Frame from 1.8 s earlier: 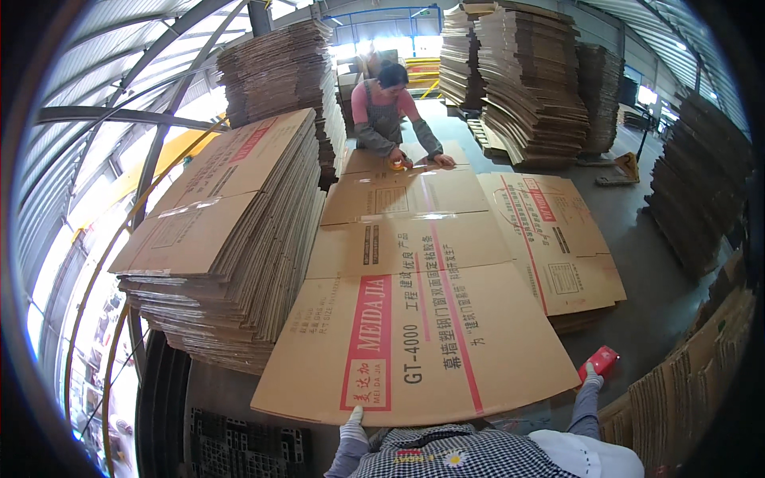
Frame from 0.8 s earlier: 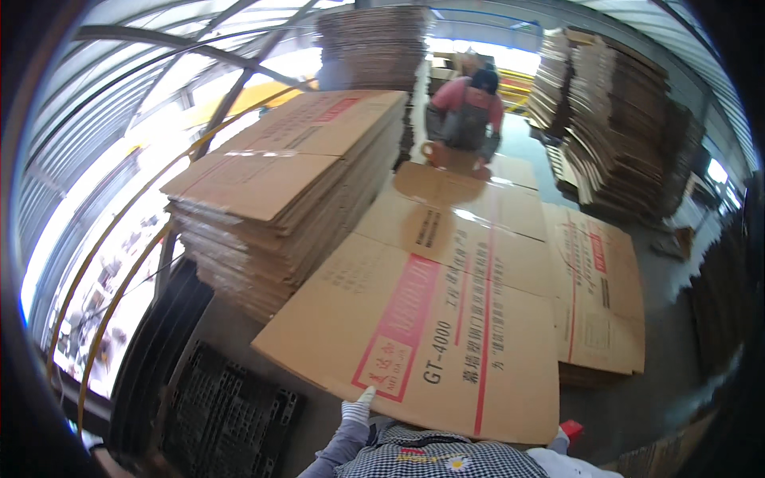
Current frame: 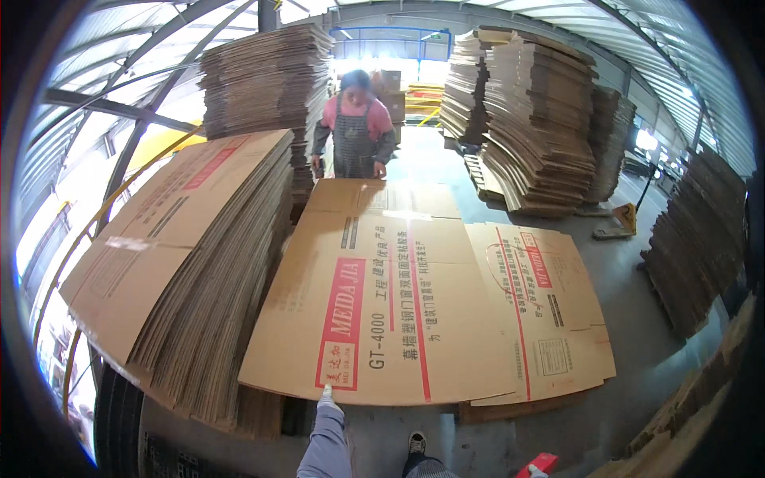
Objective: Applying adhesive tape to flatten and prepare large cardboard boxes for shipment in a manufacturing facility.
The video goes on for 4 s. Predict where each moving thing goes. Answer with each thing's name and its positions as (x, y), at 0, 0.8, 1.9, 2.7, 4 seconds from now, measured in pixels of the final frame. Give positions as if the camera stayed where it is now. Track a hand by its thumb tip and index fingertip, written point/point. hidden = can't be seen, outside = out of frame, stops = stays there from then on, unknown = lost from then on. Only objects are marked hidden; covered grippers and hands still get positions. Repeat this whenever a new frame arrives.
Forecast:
red tape dispenser: (539, 465) (497, 459) (533, 422) (395, 309) (464, 283)
flattened printed cardboard boxes: (377, 287) (300, 237) (395, 293) (354, 264) (367, 268)
left hand: (326, 385)/(328, 384) (268, 361)/(256, 351) (437, 421)/(442, 400) (378, 298)/(388, 303) (331, 292)/(332, 294)
right hand: (529, 464)/(538, 463) (489, 457)/(497, 456) (538, 417)/(529, 421) (402, 308)/(405, 306) (447, 298)/(454, 293)

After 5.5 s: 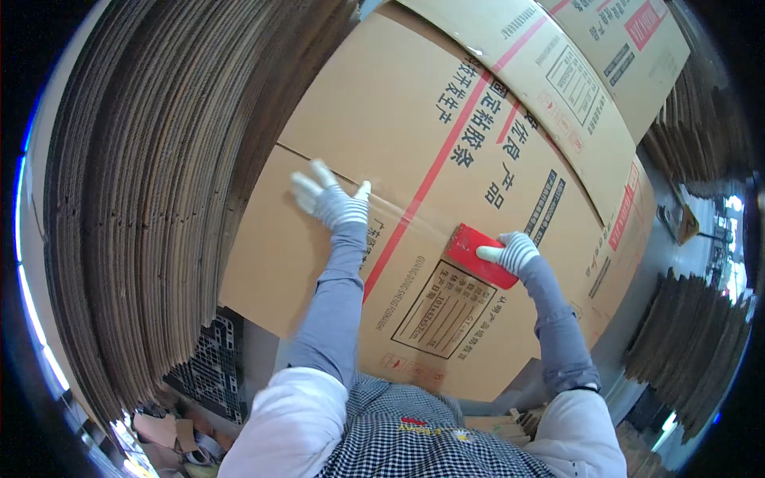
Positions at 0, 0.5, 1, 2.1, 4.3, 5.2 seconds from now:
red tape dispenser: (480, 256) (553, 300) (548, 307) (516, 354) (393, 411) (455, 433)
left hand: (358, 182)/(337, 172) (376, 181)/(386, 181) (453, 152)/(461, 154) (344, 341)/(353, 328) unknown
right hand: (482, 251)/(498, 248) (549, 296)/(561, 294) (547, 311)/(559, 315) (513, 349)/(506, 345) (393, 416)/(393, 404) (458, 436)/(452, 430)

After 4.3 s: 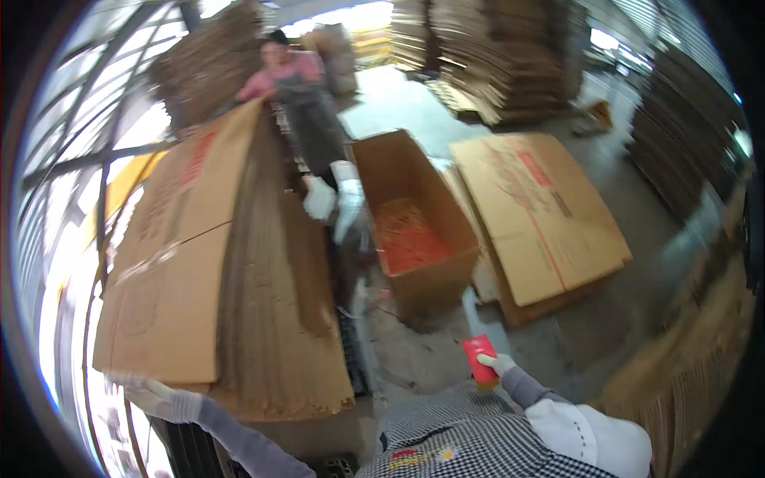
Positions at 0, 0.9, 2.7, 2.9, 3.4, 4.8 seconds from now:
red tape dispenser: (480, 360) (587, 364) hidden hidden hidden (537, 366)
flattened printed cardboard boxes: (179, 215) hidden (215, 255) stops
flattened printed cardboard boxes: (535, 209) (535, 209) (568, 206) (563, 202) (591, 193) (469, 319)
left hand: (141, 380)/(124, 377) (501, 325)/(491, 329) (537, 284)/(531, 287) (543, 295)/(541, 297) (551, 308)/(548, 294) (478, 353)/(487, 356)
right hand: (479, 358)/(479, 360) (586, 372)/(581, 378) (601, 258)/(599, 260) (607, 243)/(607, 242) (598, 257)/(604, 244) (546, 366)/(540, 362)

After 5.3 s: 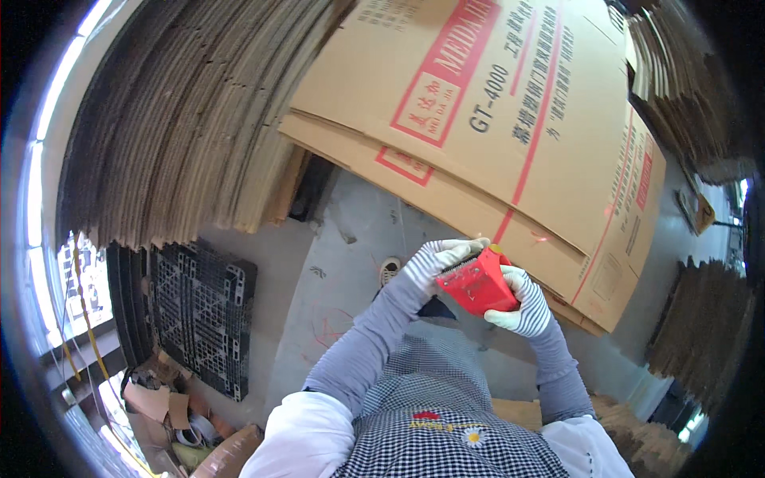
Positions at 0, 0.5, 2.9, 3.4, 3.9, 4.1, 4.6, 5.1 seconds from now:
red tape dispenser: (478, 283) (454, 234) (572, 183) (572, 183) (553, 197) (558, 197) (505, 209) (486, 188)
flattened printed cardboard boxes: (490, 96) (490, 96) (517, 88) (524, 87) (506, 77) (505, 77) (505, 77) (493, 87)
red plastic string: hidden hidden (582, 234) (531, 300) hidden hidden hidden hidden
left hand: (462, 242)/(478, 243) (350, 165)/(313, 166) (440, 159)/(439, 165) (443, 165)/(438, 169) (456, 210)/(455, 220) (488, 191)/(481, 184) (470, 178)/(471, 182) (352, 128)/(340, 144)
right hand: (488, 313)/(495, 282) (443, 234)/(468, 233) (602, 266)/(602, 262) (500, 428)/(505, 425) (542, 230)/(555, 209) (552, 234)/(560, 217) (532, 228)/(526, 212) (486, 206)/(504, 204)

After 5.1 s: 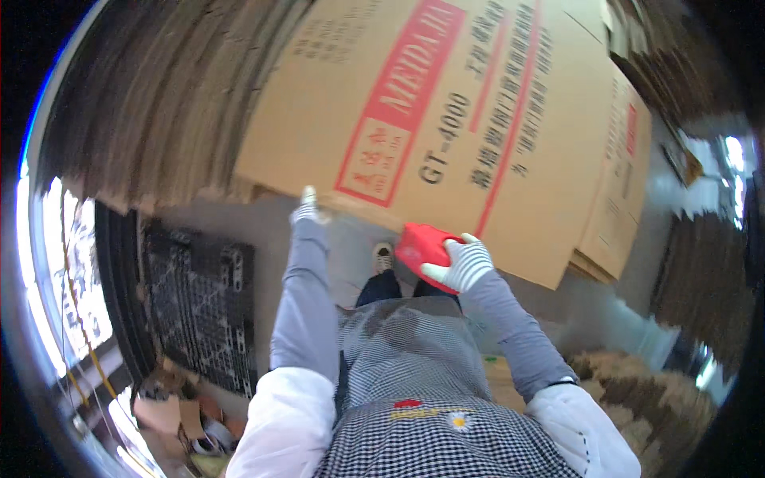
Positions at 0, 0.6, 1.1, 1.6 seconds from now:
red tape dispenser: (428, 253) (534, 268) (530, 220) (527, 219)
flattened printed cardboard boxes: (448, 96) (441, 99) (464, 86) (459, 83)
left hand: (308, 186)/(302, 196) (301, 181)/(307, 186) (379, 187)/(343, 183) (498, 252)/(491, 249)
right hand: (428, 271)/(452, 252) (517, 287)/(532, 277) (517, 241)/(539, 227) (510, 238)/(527, 215)

